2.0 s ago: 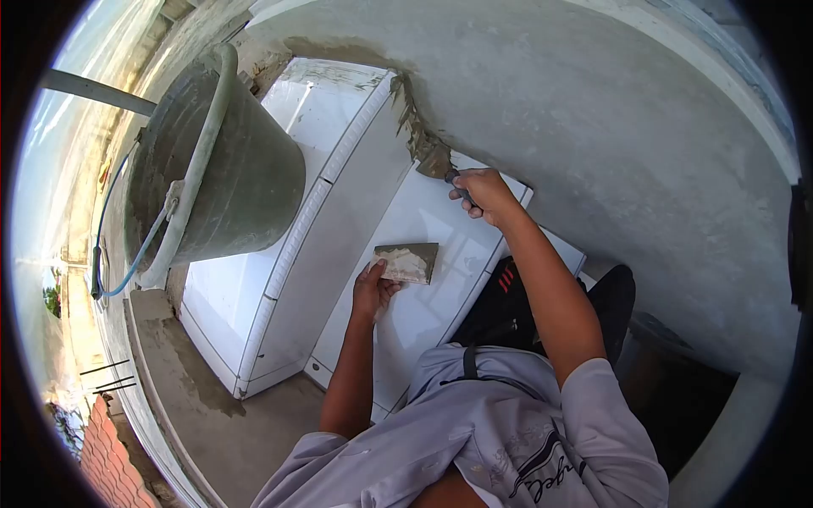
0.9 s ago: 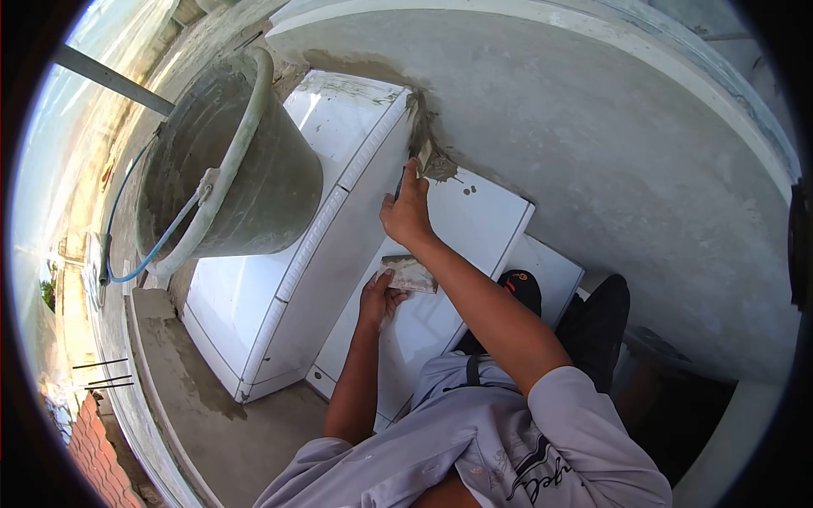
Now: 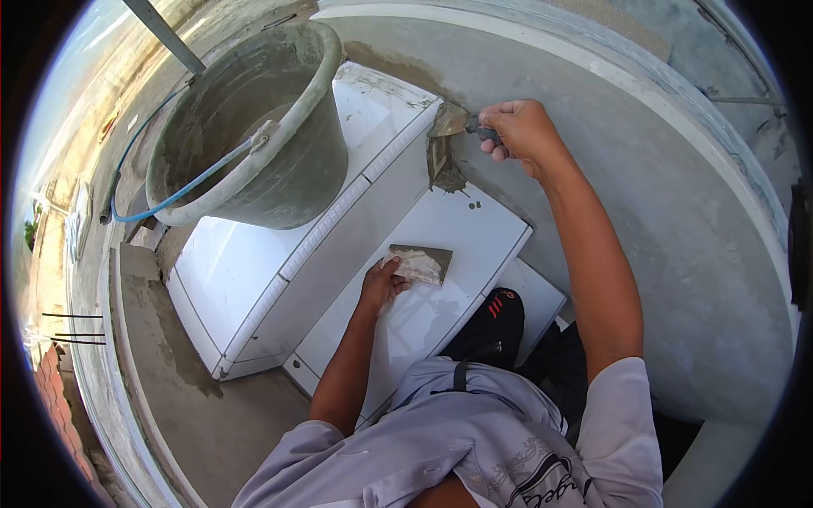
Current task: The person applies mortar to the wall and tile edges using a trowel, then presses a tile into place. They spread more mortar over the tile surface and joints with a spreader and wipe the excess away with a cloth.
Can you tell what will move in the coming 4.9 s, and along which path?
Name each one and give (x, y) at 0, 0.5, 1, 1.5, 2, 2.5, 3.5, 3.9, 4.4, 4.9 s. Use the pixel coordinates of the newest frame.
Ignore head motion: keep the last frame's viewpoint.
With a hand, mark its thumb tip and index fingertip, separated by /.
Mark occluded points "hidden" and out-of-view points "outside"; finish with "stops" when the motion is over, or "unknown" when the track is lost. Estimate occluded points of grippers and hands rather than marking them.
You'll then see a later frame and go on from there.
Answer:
trowel with black and red handle: (469, 124) (465, 135) (471, 118) (469, 117) (418, 146) (428, 131) (506, 210) (506, 226) (516, 217) (353, 18)
mortar-smeared pink and white spreader: (419, 264) (420, 265) (421, 263) (421, 264) (418, 265) (419, 264) (442, 212) (434, 210) (430, 211) (436, 224)
left hand: (396, 258)/(403, 257) (397, 258)/(402, 255) (396, 258)/(401, 256) (396, 259)/(401, 257) (395, 257)/(402, 256) (396, 258)/(402, 256) (411, 197)/(424, 197) (411, 190)/(423, 189) (413, 214)/(416, 206) (420, 231)/(418, 220)
right hand: (485, 117)/(484, 120) (478, 130)/(474, 121) (462, 115)/(467, 112) (464, 128)/(464, 106) (407, 170)/(395, 153) (432, 170)/(415, 156) (525, 243)/(533, 227) (526, 257)/(528, 247) (529, 246)/(536, 229) (384, 38)/outside

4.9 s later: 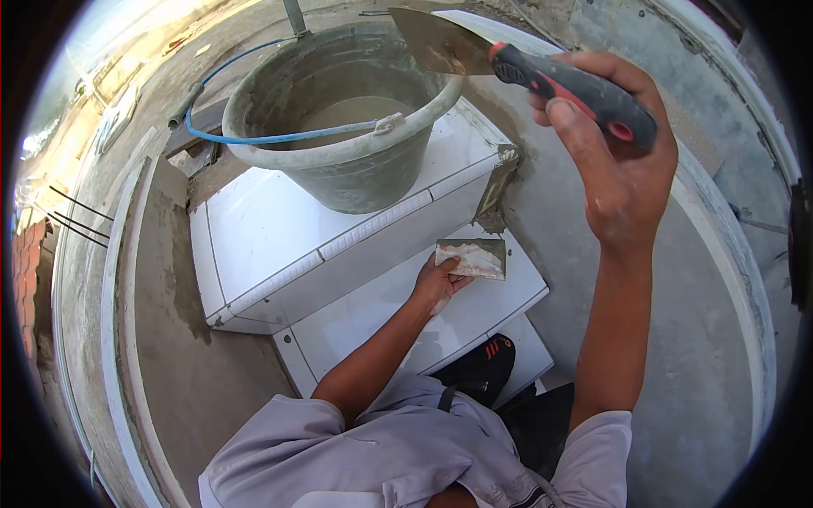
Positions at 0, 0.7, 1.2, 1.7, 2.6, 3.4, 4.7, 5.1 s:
trowel with black and red handle: (514, 66) (414, 81) stops
mortar-smeared pink and white spreader: (471, 258) (501, 239) (483, 247) (484, 220) (519, 156) (493, 145) (455, 170) (437, 186)
left hand: (456, 258)/(456, 248) (479, 241)/(484, 239) (445, 279)/(440, 263) (450, 287)/(444, 272) (448, 287)/(442, 272) (447, 287)/(442, 273) (345, 177)/(282, 156) (345, 175)/(285, 153)
right hand: (556, 109)/(569, 65) (504, 245)/(507, 238) (490, 241)/(490, 236) (490, 209)/(490, 207) (528, 174)/(525, 155) (505, 168)/(492, 151) (477, 182)/(454, 165) (464, 200)/(438, 182)

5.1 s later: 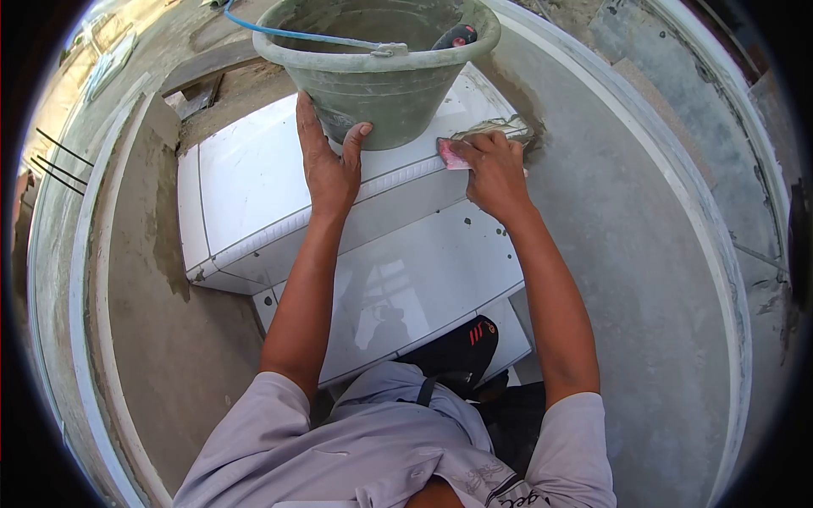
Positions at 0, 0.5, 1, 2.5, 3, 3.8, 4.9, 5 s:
mortar-smeared pink and white spreader: (456, 152) (490, 142) (476, 127) (505, 167) (446, 189) (433, 177) (466, 171) (504, 158)
right hand: (481, 170)/(458, 149) (504, 164)/(488, 134) (488, 148)/(478, 127) (492, 177)/(500, 159) (451, 199)/(461, 167) (438, 199)/(445, 158) (475, 181)/(469, 152) (502, 172)/(502, 145)

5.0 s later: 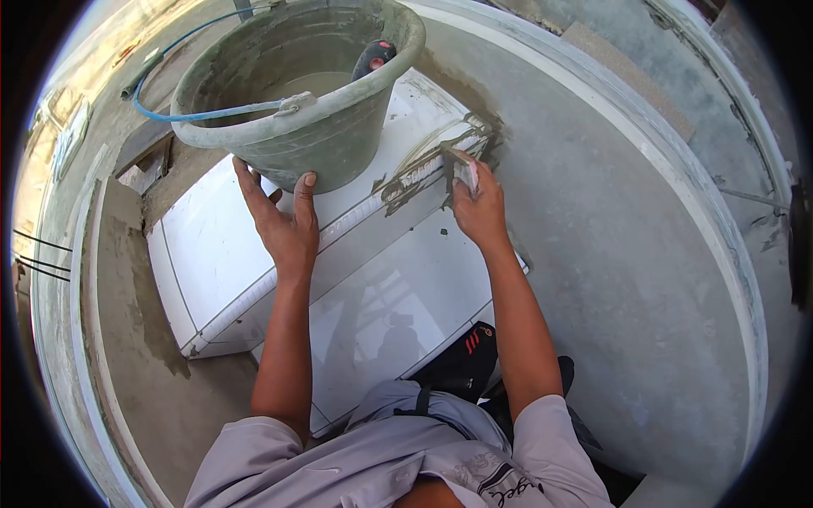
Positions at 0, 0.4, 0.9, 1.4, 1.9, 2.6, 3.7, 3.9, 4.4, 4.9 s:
mortar-smeared pink and white spreader: (462, 168) (473, 156) (447, 130) (374, 201) (425, 189) (478, 163) (503, 122) (486, 109) (483, 153) (469, 186)
left hand: (314, 173)/(237, 158) (313, 172)/(238, 157) (310, 174)/(234, 159) (303, 203)/(263, 184) (306, 197)/(270, 181) (306, 199)/(280, 195) (305, 208)/(280, 198) (306, 200)/(280, 191) (307, 209)/(286, 203) (308, 202)/(282, 193)
right hand: (462, 183)/(457, 154) (472, 170)/(470, 144) (456, 152)/(445, 127) (400, 217)/(386, 180) (426, 209)/(425, 170) (479, 147)/(480, 143) (474, 122)/(472, 119) (441, 114)/(442, 112) (492, 170)/(494, 157) (460, 198)/(461, 180)

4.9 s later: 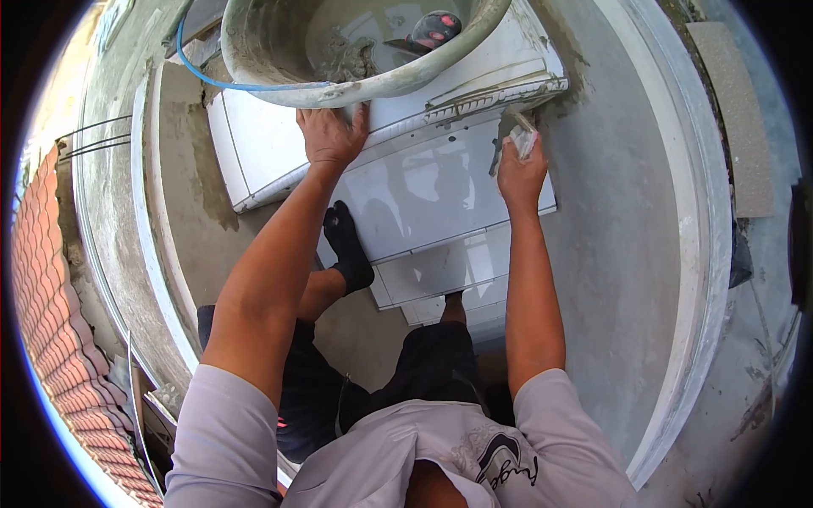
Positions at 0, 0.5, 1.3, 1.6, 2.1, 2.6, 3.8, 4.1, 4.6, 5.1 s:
mortar-smeared pink and white spreader: (522, 133) (434, 124) (428, 110) (361, 160) (342, 164) (344, 141) (535, 120) (558, 95) (484, 136) (480, 146)
left hand: (365, 102)/(343, 85) (335, 144)/(314, 114) (283, 168)/(270, 140) (285, 169)/(266, 138) (288, 177)/(268, 144) unknown
right hand: (509, 142)/(519, 123) (444, 145)/(438, 105) (434, 130)/(421, 97) (382, 162)/(354, 142) (360, 165)/(328, 154) (363, 156)/(336, 128) (522, 127)/(533, 104) (548, 106)/(556, 77) (480, 134)/(499, 113) (478, 141)/(494, 122)

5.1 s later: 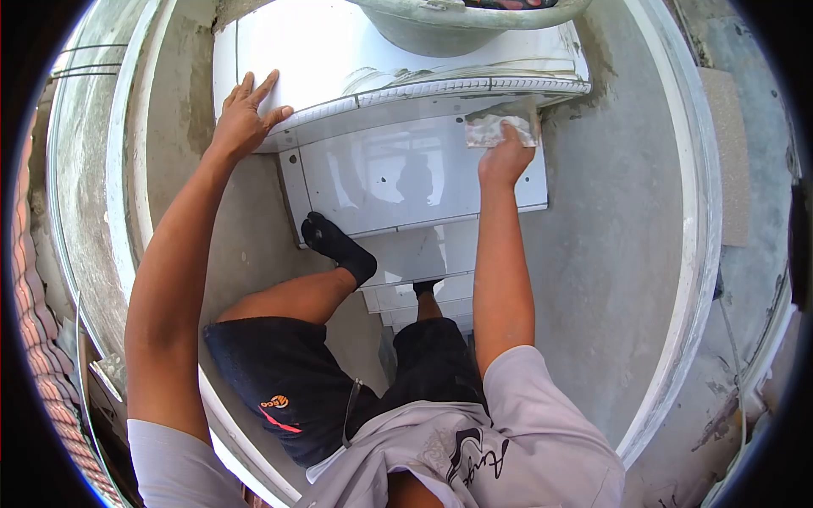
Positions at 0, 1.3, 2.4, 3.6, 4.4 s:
mortar-smeared pink and white spreader: (500, 126) (370, 128) (431, 94) (388, 91) (330, 135)
right hand: (501, 121)/(518, 107) (369, 143)/(381, 111) (424, 117)/(439, 75) (365, 123)/(384, 77) (331, 146)/(351, 113)

